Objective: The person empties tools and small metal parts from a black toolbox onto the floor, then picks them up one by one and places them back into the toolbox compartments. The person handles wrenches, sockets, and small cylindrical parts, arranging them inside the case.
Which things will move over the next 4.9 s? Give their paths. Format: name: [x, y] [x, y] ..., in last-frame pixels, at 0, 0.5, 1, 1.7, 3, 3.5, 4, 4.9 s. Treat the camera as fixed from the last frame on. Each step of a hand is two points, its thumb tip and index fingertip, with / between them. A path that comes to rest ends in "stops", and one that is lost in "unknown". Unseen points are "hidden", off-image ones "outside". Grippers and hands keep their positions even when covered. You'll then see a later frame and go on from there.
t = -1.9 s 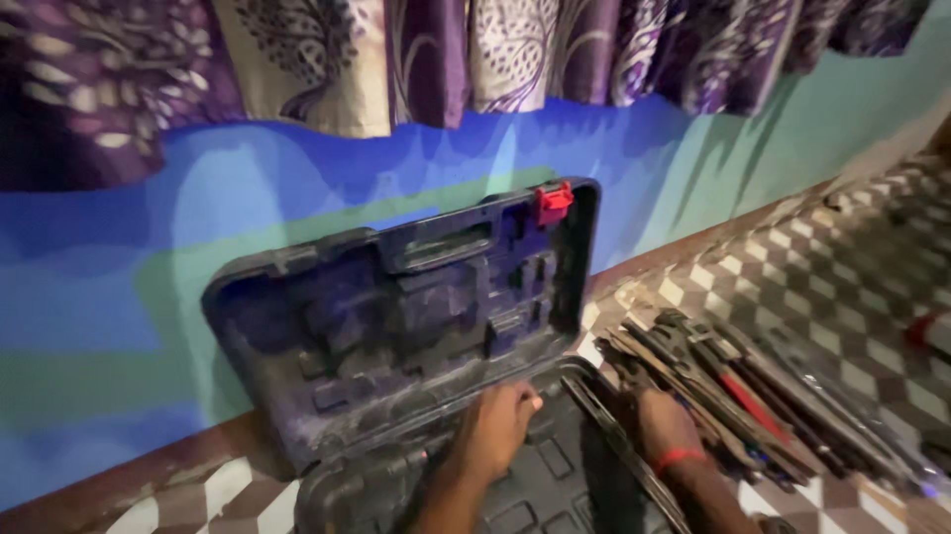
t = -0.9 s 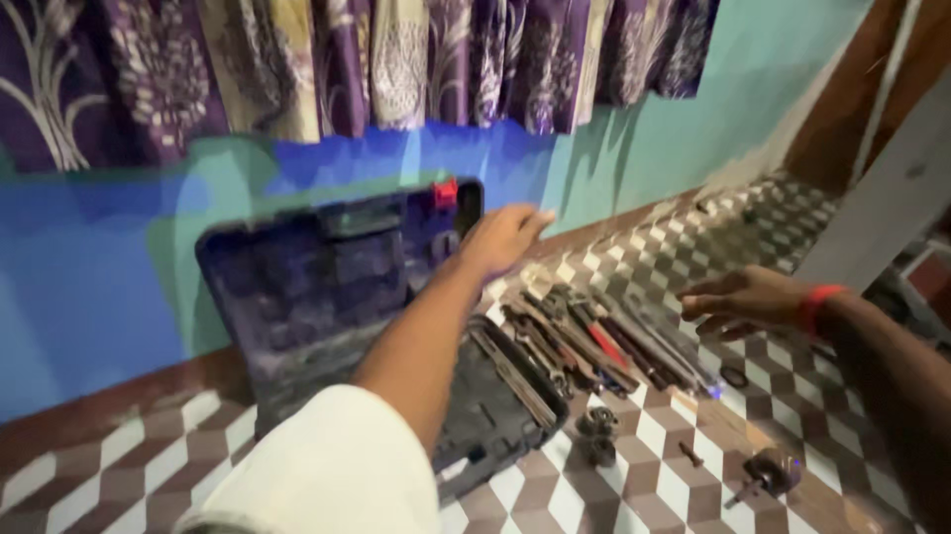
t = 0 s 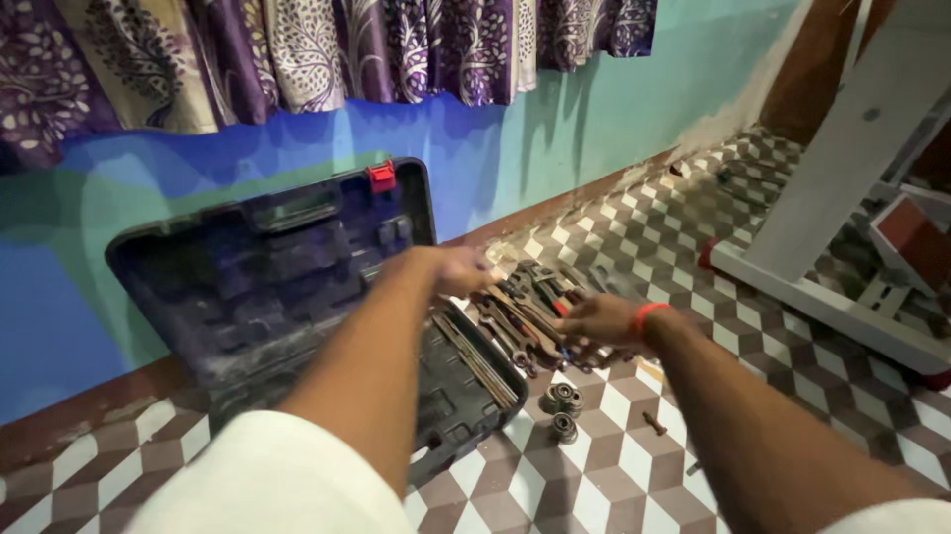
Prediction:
small rusty bolt: [654, 423] [654, 423] [654, 423] [654, 423] hidden [634, 392] [635, 355] [570, 373]
left hand: [495, 276]/[483, 289] [500, 324]/[491, 306] [555, 346]/[549, 331] [574, 328]/[567, 325] [569, 349]/[572, 348] [549, 339]/[555, 340] [483, 318]/[487, 306] [433, 334]/[431, 325]
right hand: [556, 327]/[558, 333] [604, 323]/[612, 336] [643, 346]/[650, 359] [680, 374]/[661, 365] [645, 420]/[645, 417] [631, 393]/[632, 389] [635, 348]/[628, 339] [568, 368]/[570, 365]

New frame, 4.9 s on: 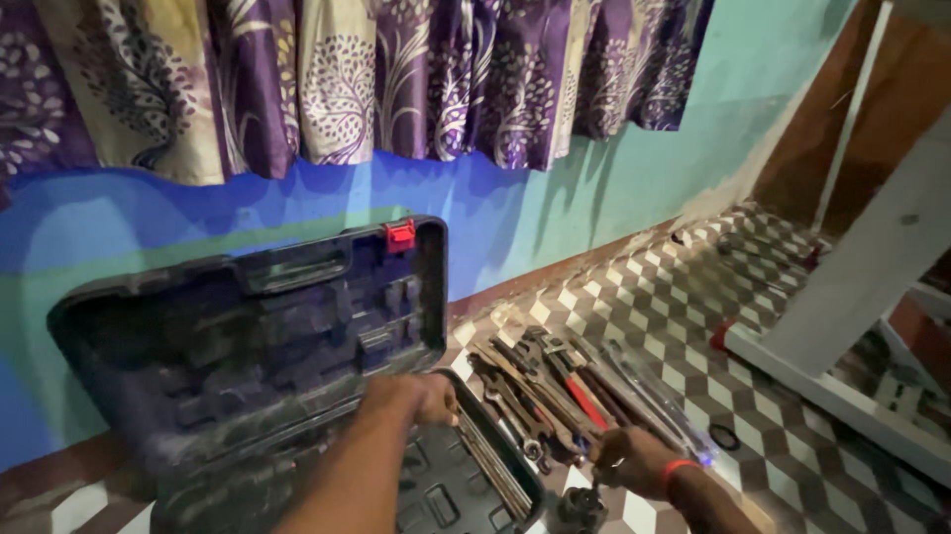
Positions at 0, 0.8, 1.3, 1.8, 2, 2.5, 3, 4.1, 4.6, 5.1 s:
small rusty bolt: [597, 478] hidden hidden [472, 530] [475, 524] outside outside hidden hidden hidden
left hand: [453, 430]/[448, 414] [433, 488]/[447, 482] [445, 498]/[456, 487] [452, 498]/[461, 489] [455, 498]/[463, 489] [453, 488]/[460, 475] [423, 460]/[430, 449] outside outside outside
right hand: [599, 475]/[601, 471] [490, 500]/[484, 495] [473, 517]/[466, 518] [484, 522]/[475, 522] [486, 513]/[479, 508] [511, 489]/[506, 481] [573, 490]/[562, 478] outside outside outside

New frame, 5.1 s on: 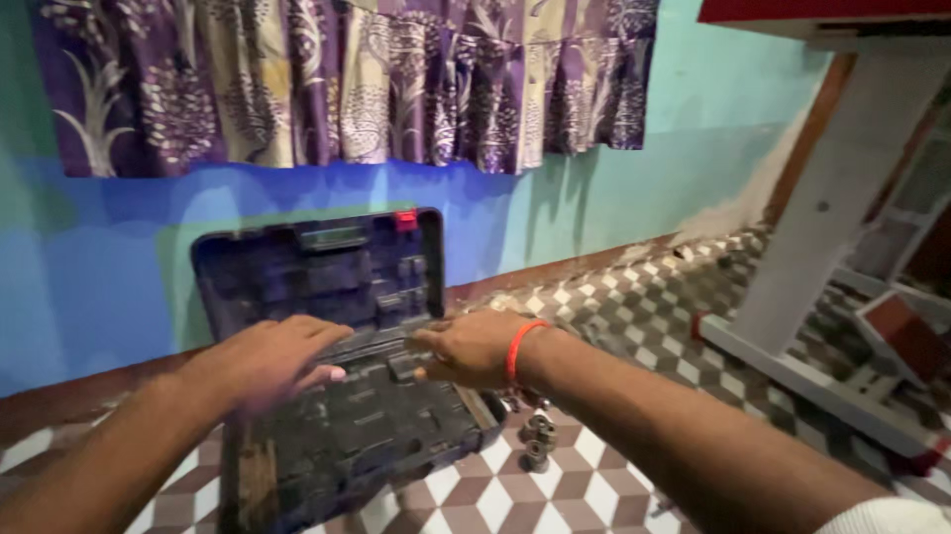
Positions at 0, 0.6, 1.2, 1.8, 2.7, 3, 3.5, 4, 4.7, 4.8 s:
left hand: [338, 375]/[351, 331] [483, 325]/[493, 289] [583, 324]/[577, 295] [579, 350]/[581, 314] [516, 363]/[530, 322] [503, 364]/[520, 318] [521, 361]/[524, 328] [516, 427]/[509, 397] [507, 433]/[508, 399] [509, 434]/[509, 399]
right hand: [420, 380]/[410, 336] [592, 329]/[558, 273] [616, 315]/[588, 263] [605, 348]/[571, 291] [557, 349]/[553, 293] [572, 367]/[577, 310] [606, 353]/[615, 332] [570, 428]/[580, 410] [533, 444]/[547, 419] [532, 450]/[546, 422]

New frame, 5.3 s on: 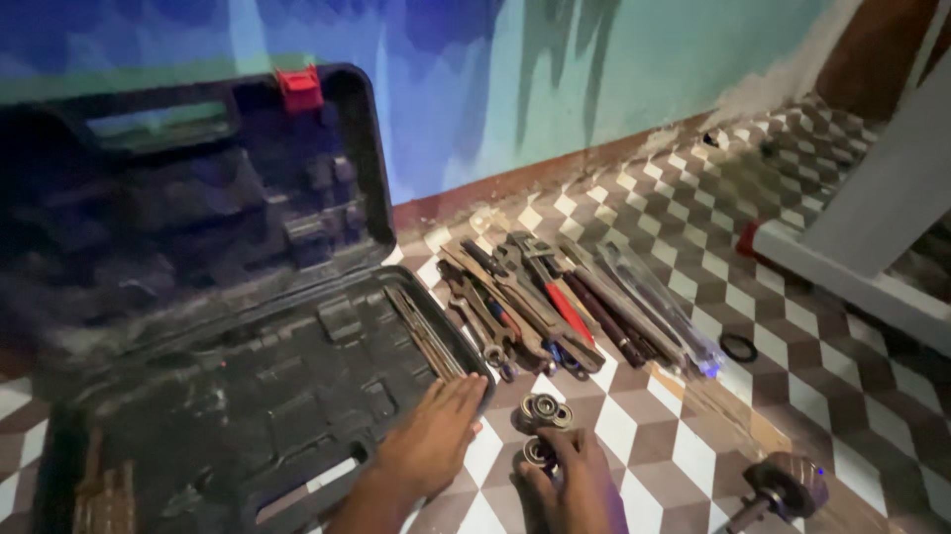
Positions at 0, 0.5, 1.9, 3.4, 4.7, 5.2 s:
shiny steel ball bearing: [538, 451] [543, 445] [446, 406] [389, 441] [391, 435] [419, 428]
left hand: [477, 426]/[478, 380] [483, 439]/[476, 392] [372, 453]/[364, 412] [357, 438]/[344, 413] [355, 429]/[348, 413] [319, 423]/[319, 389]
right hand: [526, 471]/[539, 429] [532, 463]/[545, 424] [436, 427]/[438, 385] [387, 457]/[392, 427] [382, 449]/[390, 422] [403, 414]/[407, 402]

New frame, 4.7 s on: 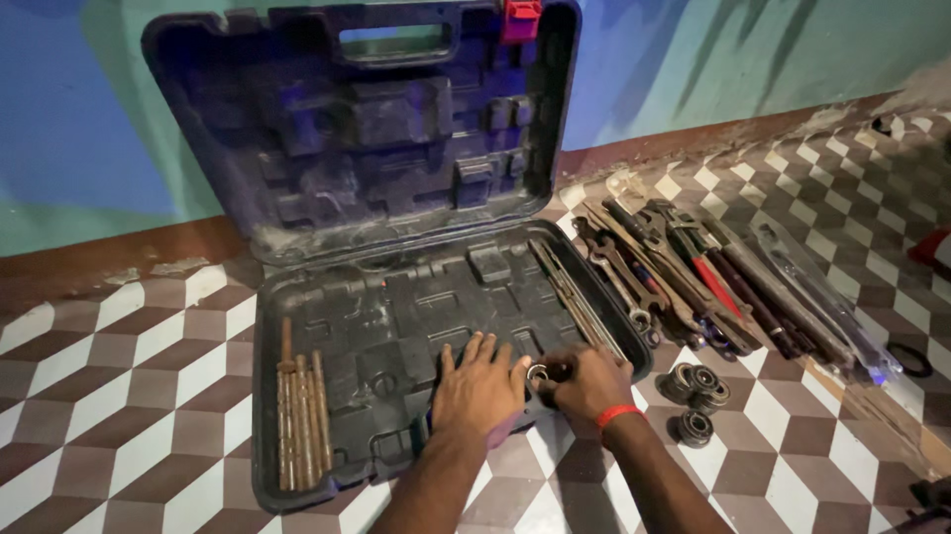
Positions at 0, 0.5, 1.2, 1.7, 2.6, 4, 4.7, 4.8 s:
shiny steel ball bearing: [539, 377] [564, 376] [403, 438] [399, 440] [391, 441] [386, 443] [389, 428] [386, 447]
left hand: [524, 362]/[506, 347] [498, 348]/[488, 319] [342, 412]/[334, 369] [349, 416]/[338, 372] [315, 419]/[315, 373] [314, 435]/[319, 374] [313, 430]/[311, 382] [312, 439]/[316, 384]
right hand: [536, 387]/[541, 365] [554, 359]/[558, 349] [400, 439]/[399, 419] [408, 431]/[396, 425] [408, 432]/[394, 421] [406, 443]/[389, 431] [398, 433]/[389, 424] [407, 443]/[390, 435]

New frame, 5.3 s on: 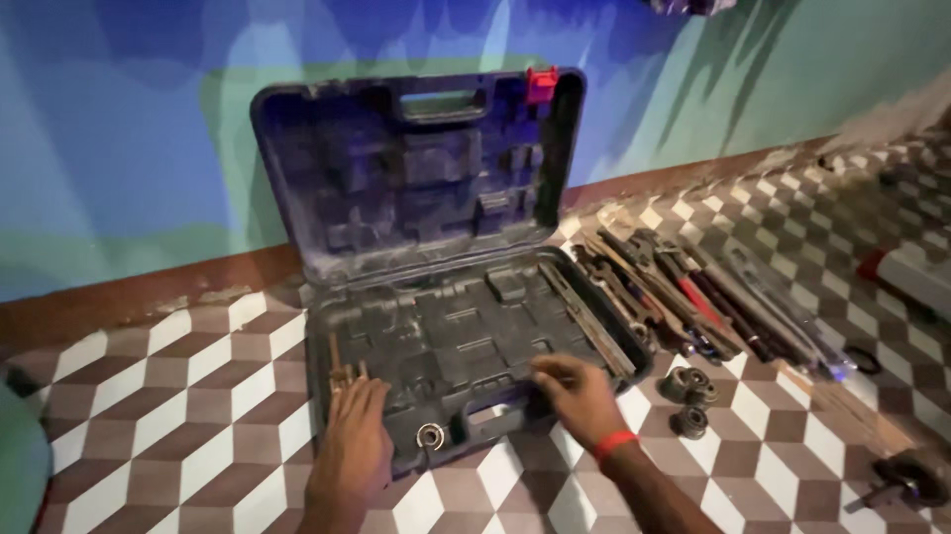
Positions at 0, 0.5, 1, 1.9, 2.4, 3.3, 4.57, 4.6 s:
dark steel ball bearing: [691, 421] [697, 409] [694, 414] [431, 387] [396, 426] [394, 438] stops
left hand: [374, 428]/[379, 391] [384, 426]/[394, 376] [391, 411]/[390, 379] [368, 425]/[381, 378] [366, 427]/[379, 385] [376, 420]/[371, 398] [383, 434]/[391, 423] [382, 433]/[392, 424]
right hand: [538, 380]/[535, 369] [680, 429]/[692, 410] [688, 421]/[687, 403] [433, 400]/[432, 370] [400, 439]/[409, 411] [421, 429]/[405, 417] [428, 425]/[411, 413] [428, 425]/[412, 412]

